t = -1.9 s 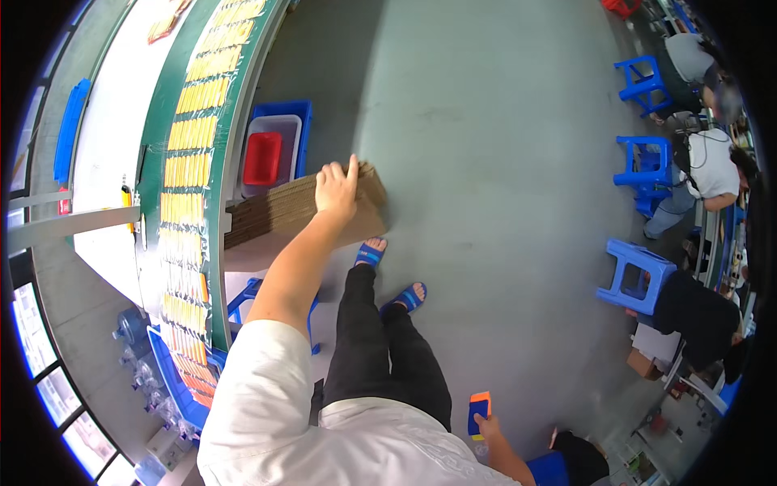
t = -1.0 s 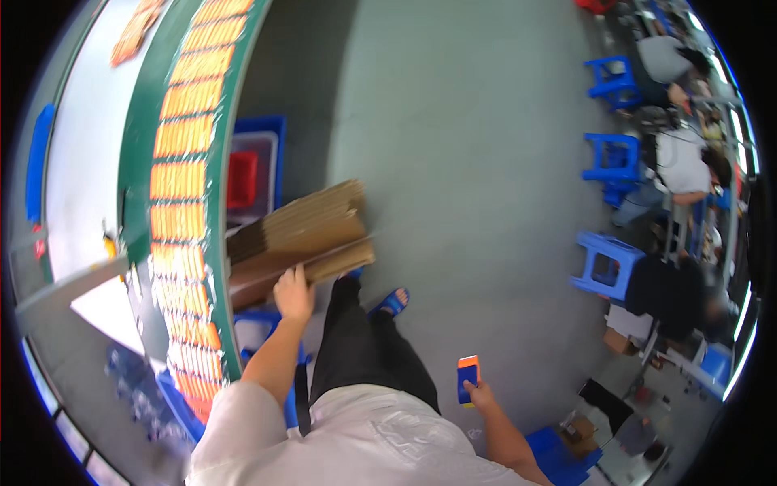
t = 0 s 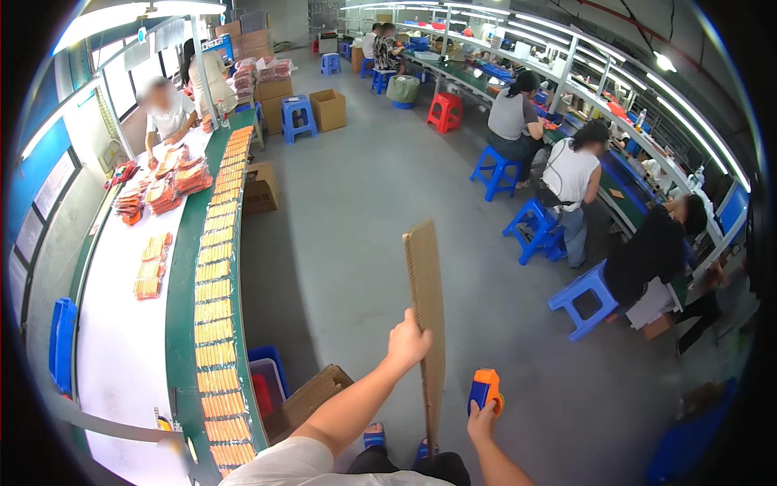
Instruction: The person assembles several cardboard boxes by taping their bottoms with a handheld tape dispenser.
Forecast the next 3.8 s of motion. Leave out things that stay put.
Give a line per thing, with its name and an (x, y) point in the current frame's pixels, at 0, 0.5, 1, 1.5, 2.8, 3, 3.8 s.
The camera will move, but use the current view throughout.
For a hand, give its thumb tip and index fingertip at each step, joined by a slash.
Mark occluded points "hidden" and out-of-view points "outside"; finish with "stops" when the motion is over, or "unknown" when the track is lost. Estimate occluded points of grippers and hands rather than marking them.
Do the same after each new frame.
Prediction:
blue and orange tape dispenser: (484, 391) (451, 420) (463, 417) (479, 414) (513, 445) (502, 450) (523, 396)
brown cardboard box: (426, 322) (405, 359) (406, 359) (400, 379) (431, 429) (436, 434) (409, 441)
left hand: (426, 330)/(412, 314) (426, 372)/(415, 365) (442, 355)/(426, 350) (401, 353)/(390, 342) (393, 395)/(399, 379) (397, 406)/(406, 385) (439, 438)/(424, 411)
right hand: (471, 406)/(485, 405) (441, 430)/(454, 431) (447, 433)/(466, 427) (456, 425)/(475, 417) (492, 451)/(500, 455) (476, 452)/(487, 455) (504, 410)/(514, 401)

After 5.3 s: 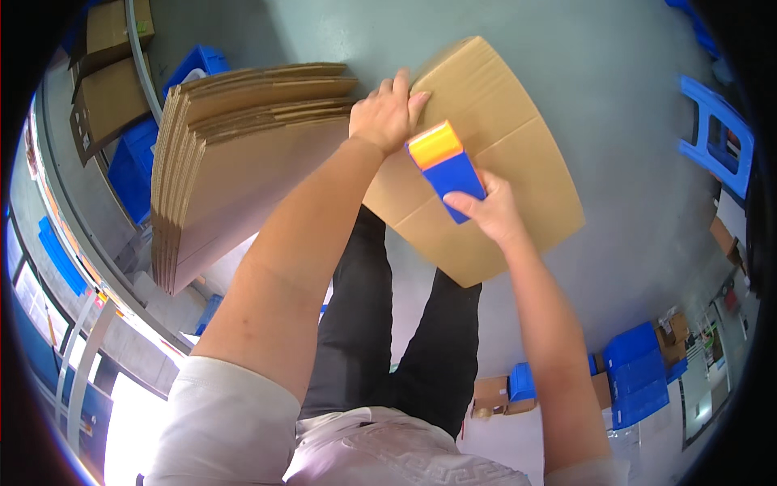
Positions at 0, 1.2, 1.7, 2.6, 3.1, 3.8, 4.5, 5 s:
blue and orange tape dispenser: (446, 170) (455, 190) (457, 189) (539, 297) (529, 259) (517, 286) (506, 308) (498, 315)
brown cardboard box: (476, 164) (459, 166) (460, 169) (428, 168) (421, 161) (496, 114) (451, 125) (505, 123)
left hand: (423, 98)/(398, 76) (373, 87)/(378, 91) (389, 90)/(376, 75) (395, 96)/(376, 95) (388, 92)/(370, 91) (460, 7)/(435, 15) (443, 154)/(411, 154) (442, 139)/(436, 143)
right hand: (449, 198)/(457, 184) (457, 209)/(464, 201) (455, 207)/(467, 204) (539, 310)/(545, 306) (517, 264)/(522, 270) (566, 217)/(556, 211) (496, 313)/(502, 315) (491, 322)/(495, 322)

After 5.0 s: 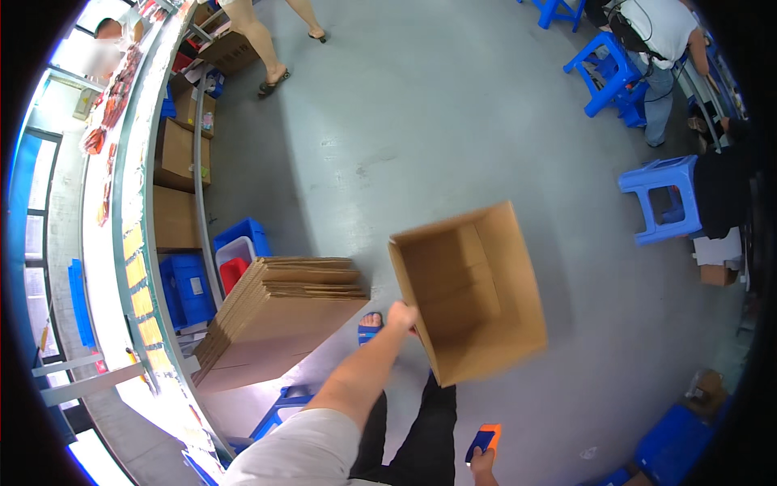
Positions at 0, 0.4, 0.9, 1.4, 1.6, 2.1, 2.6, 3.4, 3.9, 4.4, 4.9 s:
blue and orange tape dispenser: (483, 442) (491, 440) (508, 370) (449, 359) (460, 368) (463, 368) (464, 378) (465, 378) (489, 387) (527, 393) (519, 405)
brown cardboard box: (467, 292) (417, 130) (397, 91) stops
brown cardboard box: hidden hidden (306, 324) (306, 324) (306, 324) (312, 348) (360, 261) (446, 273) (427, 271) (432, 311) (431, 341)
left hand: (416, 308)/(413, 311) (380, 173)/(373, 164) (271, 354)/(250, 336) (286, 363)/(272, 345) (268, 352)/(247, 333) (276, 375)/(271, 366) (340, 292)/(321, 280) (491, 254)/(474, 245) (446, 249)/(435, 234) (380, 261)/(390, 234) (367, 307)/(381, 274)
right hand: (477, 448)/(481, 449) (484, 442)/(488, 442) (500, 377)/(503, 379) (445, 368)/(454, 365) (458, 378)/(468, 375) (458, 377)/(467, 375) (463, 388)/(458, 382) (423, 405)/(459, 394) (455, 401)/(481, 397) (497, 395)/(511, 401) (487, 400)/(501, 406)

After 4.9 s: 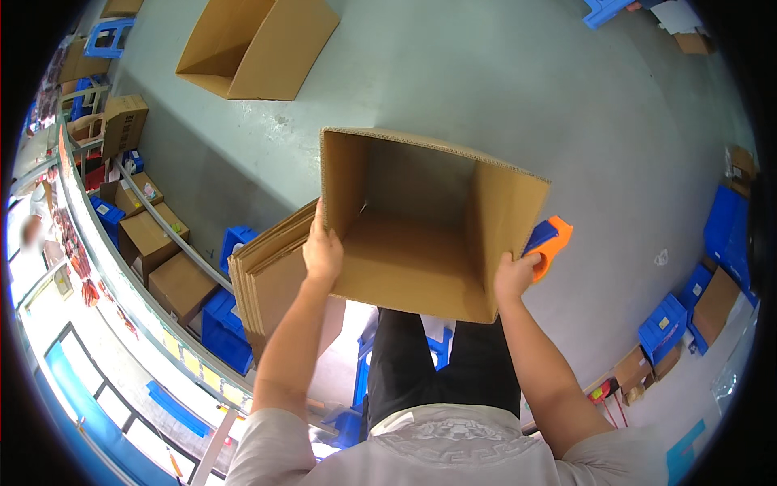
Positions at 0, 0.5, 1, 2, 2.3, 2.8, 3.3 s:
blue and orange tape dispenser: (546, 244) (495, 226) (538, 110) (439, 178) (430, 196) (402, 203) (404, 216)
brown cardboard box: (425, 225) (420, 219) (415, 222) (406, 210) (408, 203) (411, 198) (393, 199)
left hand: (334, 235)/(322, 200) (430, 250)/(392, 206) (431, 247)/(394, 205) (344, 196)/(334, 191) (349, 189)/(345, 186) (350, 185)/(340, 183) (367, 203)/(380, 202)
right hand: (509, 254)/(529, 253) (459, 234)/(479, 237) (504, 166)/(522, 134) (434, 205)/(440, 183) (436, 225)/(437, 213) (409, 216)/(415, 212) (415, 226)/(422, 220)

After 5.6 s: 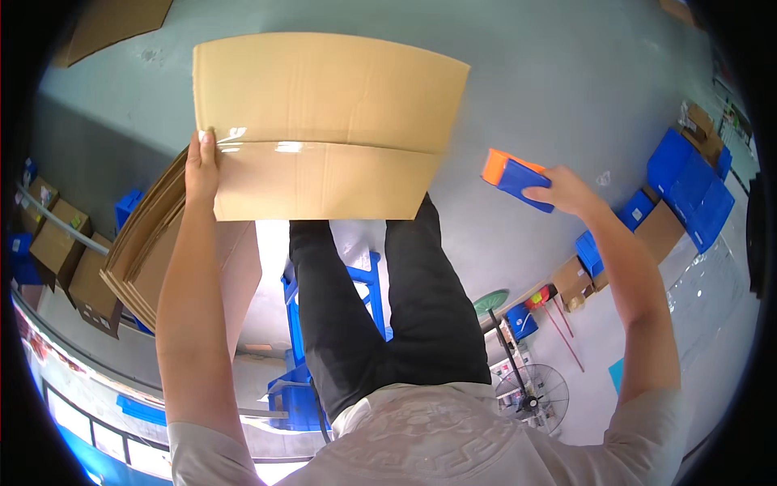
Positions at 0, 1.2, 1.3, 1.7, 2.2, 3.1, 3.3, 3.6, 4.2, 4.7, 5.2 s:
blue and orange tape dispenser: (517, 180) hidden hidden (478, 142) (489, 201) (492, 208) (461, 165) (356, 137) (298, 190) (393, 143) (390, 121)
brown cardboard box: (328, 128) (324, 5) outside (317, 11) (305, 20) hidden hidden hidden hidden hidden hidden
brown cardboard box: hidden hidden hidden hidden hidden hidden (226, 222) (226, 222) (237, 222) (221, 164) outside
left hand: (207, 130)/(211, 123) (110, 20)/(133, 28) unknown
right hand: (529, 194)/(535, 189) (448, 41)/(456, 47) (478, 38)/(487, 43) (460, 140)/(473, 143) (482, 214)/(489, 217) (490, 221)/(492, 221) (459, 181)/(463, 179) (358, 134)/(363, 140) (304, 187)/(300, 191) (387, 148)/(381, 142) (376, 151)/(390, 139)

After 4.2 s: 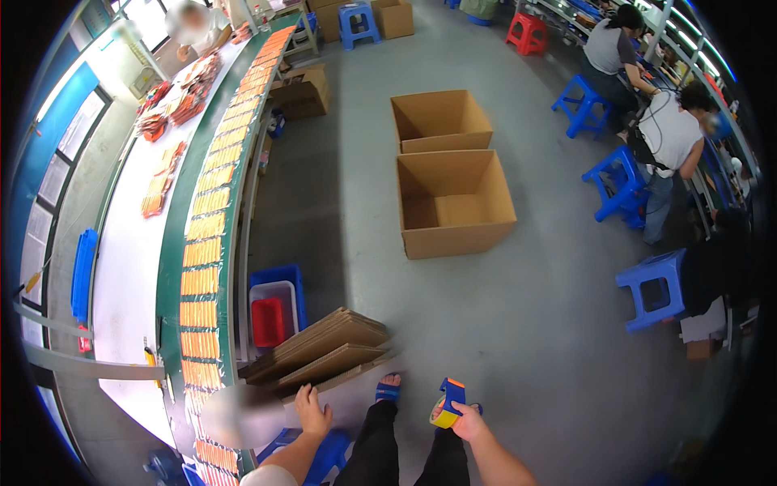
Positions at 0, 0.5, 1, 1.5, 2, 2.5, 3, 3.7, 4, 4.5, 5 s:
blue and orange tape dispenser: (448, 402) (493, 413) (499, 404) (509, 417) (539, 415) (553, 427) (563, 388) (540, 432) (533, 442) (499, 412) (573, 399)
brown cardboard box: (334, 380) (388, 354) (504, 302) (489, 343) (498, 330) (481, 359) (473, 363) (459, 378) (445, 391) (428, 394) (435, 394)
left hand: (324, 404)/(311, 385) (391, 379)/(387, 370) (554, 306)/(543, 292) (538, 336)/(525, 328) (532, 318)/(527, 295) (460, 357)/(471, 333) (426, 390)/(433, 363) (425, 334)/(423, 318) (424, 344)/(422, 331) (460, 414)/(453, 381) (460, 405)/(454, 372)
right hand: (455, 403)/(445, 404) (491, 413)/(487, 410) (489, 410)/(490, 412) (484, 428)/(501, 428) (512, 425)/(531, 424) (528, 431)/(539, 432) (537, 399)/(552, 399) (515, 426)/(524, 433) (504, 442)/(514, 445) (480, 410)/(489, 416) (580, 410)/(582, 406)

